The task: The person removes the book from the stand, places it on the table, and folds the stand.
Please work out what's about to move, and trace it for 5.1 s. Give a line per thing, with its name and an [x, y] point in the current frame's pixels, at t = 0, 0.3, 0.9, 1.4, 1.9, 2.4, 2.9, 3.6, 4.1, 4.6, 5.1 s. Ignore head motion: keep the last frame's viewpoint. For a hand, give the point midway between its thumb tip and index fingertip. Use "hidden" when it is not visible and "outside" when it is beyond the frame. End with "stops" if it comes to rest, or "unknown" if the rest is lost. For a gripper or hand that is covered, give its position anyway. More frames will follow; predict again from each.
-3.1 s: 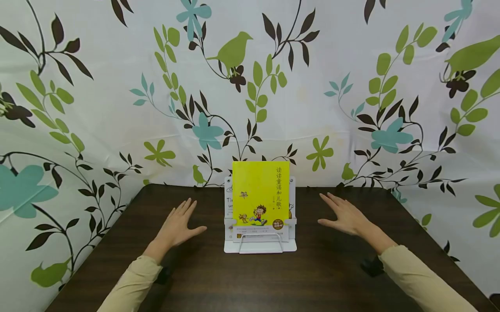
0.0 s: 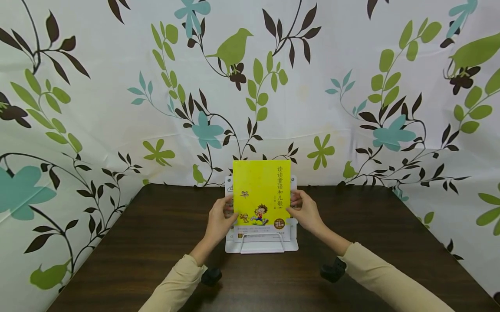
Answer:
yellow children's book: [262, 199] [262, 200] [263, 201] [263, 201] [263, 201] [262, 201] [260, 195] [261, 184] [262, 177] [268, 180] [277, 187]
left hand: [232, 206] [233, 206] [232, 206] [232, 206] [232, 206] [232, 205] [229, 199] [228, 185] [228, 180] [236, 184] [245, 191]
right hand: [288, 202] [288, 202] [288, 203] [287, 203] [287, 203] [287, 203] [285, 197] [286, 184] [288, 177] [297, 179] [307, 183]

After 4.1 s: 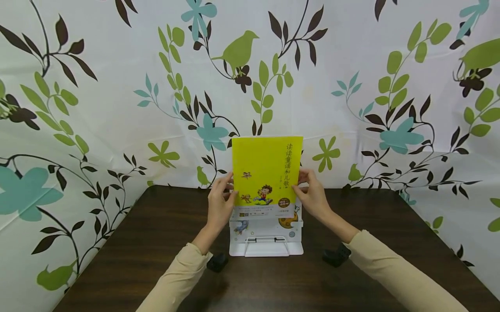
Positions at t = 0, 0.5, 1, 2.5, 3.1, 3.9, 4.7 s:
yellow children's book: [267, 179] [274, 183] [283, 190] [325, 227] [339, 242] [344, 244] [349, 250]
left hand: [233, 182] [241, 186] [250, 194] [294, 228] [310, 241] [318, 245] [323, 255]
right hand: [294, 180] [302, 181] [312, 186] [354, 226] [370, 241] [374, 242] [379, 248]

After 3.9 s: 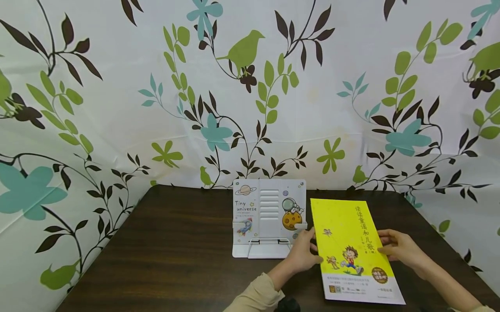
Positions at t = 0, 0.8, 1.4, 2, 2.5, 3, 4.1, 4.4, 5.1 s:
yellow children's book: [350, 247] [354, 253] [357, 256] stops
left hand: [323, 248] [327, 257] [330, 260] [329, 259] [331, 262] [331, 260] [262, 214] [232, 213] [232, 213]
right hand: [380, 245] [384, 251] [386, 257] [386, 257] [386, 257] [376, 242] [320, 214] [312, 213] [304, 211]

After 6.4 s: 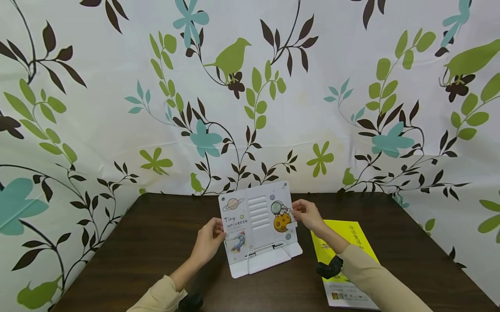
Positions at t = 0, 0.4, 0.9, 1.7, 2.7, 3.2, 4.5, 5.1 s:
white folding book stand: [260, 227] [260, 229] [263, 233] [263, 233] [262, 234] [262, 234] stops
left hand: [221, 232] [225, 240] [235, 250] [232, 238] [232, 222] [231, 222] [237, 235] [247, 240]
right hand: [291, 211] [290, 209] [288, 207] [288, 211] [276, 256] [276, 254] [273, 248] [273, 242]

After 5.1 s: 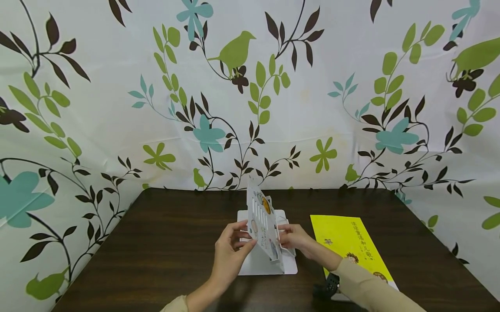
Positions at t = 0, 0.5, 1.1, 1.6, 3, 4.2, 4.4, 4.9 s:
left hand: [250, 235] [252, 235] [248, 235] [239, 244] [242, 253] stops
right hand: [275, 237] [276, 237] [277, 233] [266, 235] [262, 242] [275, 240] stops

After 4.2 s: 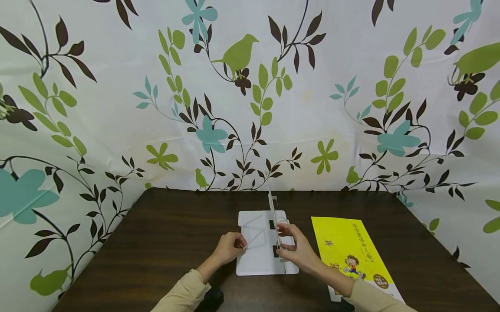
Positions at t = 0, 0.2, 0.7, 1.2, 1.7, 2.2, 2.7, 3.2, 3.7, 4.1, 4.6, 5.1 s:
white folding book stand: [270, 236] [270, 236] [270, 236] [270, 236] [270, 236] [268, 234] [263, 230] [261, 229] [259, 229] [257, 231] [253, 235] [252, 240]
left hand: [242, 253] [242, 253] [243, 253] [243, 253] [242, 252] [234, 245] [238, 239] [240, 231] [239, 232] [232, 236] [220, 250] [215, 262]
right hand: [276, 240] [276, 240] [276, 241] [276, 241] [275, 241] [273, 245] [265, 248] [261, 249] [259, 251] [262, 257] [269, 265] [268, 267]

